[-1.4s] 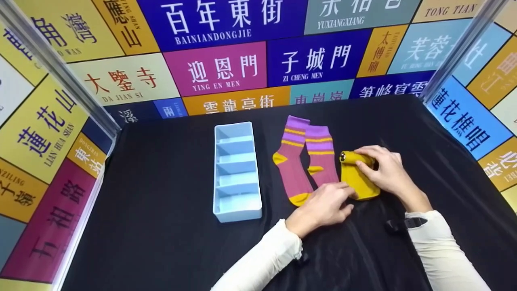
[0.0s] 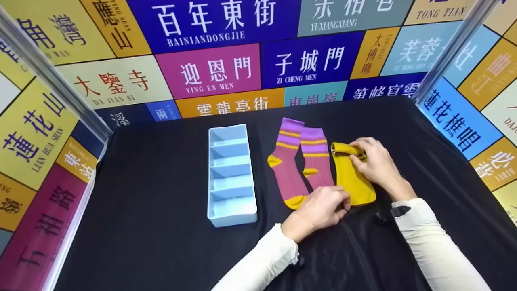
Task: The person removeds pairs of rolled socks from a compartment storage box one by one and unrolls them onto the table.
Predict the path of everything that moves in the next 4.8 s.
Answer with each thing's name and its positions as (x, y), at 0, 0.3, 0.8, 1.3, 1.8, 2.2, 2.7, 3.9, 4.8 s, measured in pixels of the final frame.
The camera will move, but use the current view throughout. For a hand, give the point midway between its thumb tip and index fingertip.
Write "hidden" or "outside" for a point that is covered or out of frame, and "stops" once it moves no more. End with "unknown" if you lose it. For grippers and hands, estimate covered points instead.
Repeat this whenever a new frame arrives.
yellow sock with black-and-white striped cuff: (354, 172) (354, 172) (353, 172) (353, 171) (353, 169) (353, 168) (352, 167) (368, 164) (378, 164)
yellow sock with black-and-white striped cuff: (350, 172) (349, 172) (348, 172) (346, 170) (346, 168) (344, 166) stops
right hand: (356, 148) (356, 142) (351, 141) (352, 140) (357, 137) (353, 136) (358, 136) (378, 137) (392, 159)

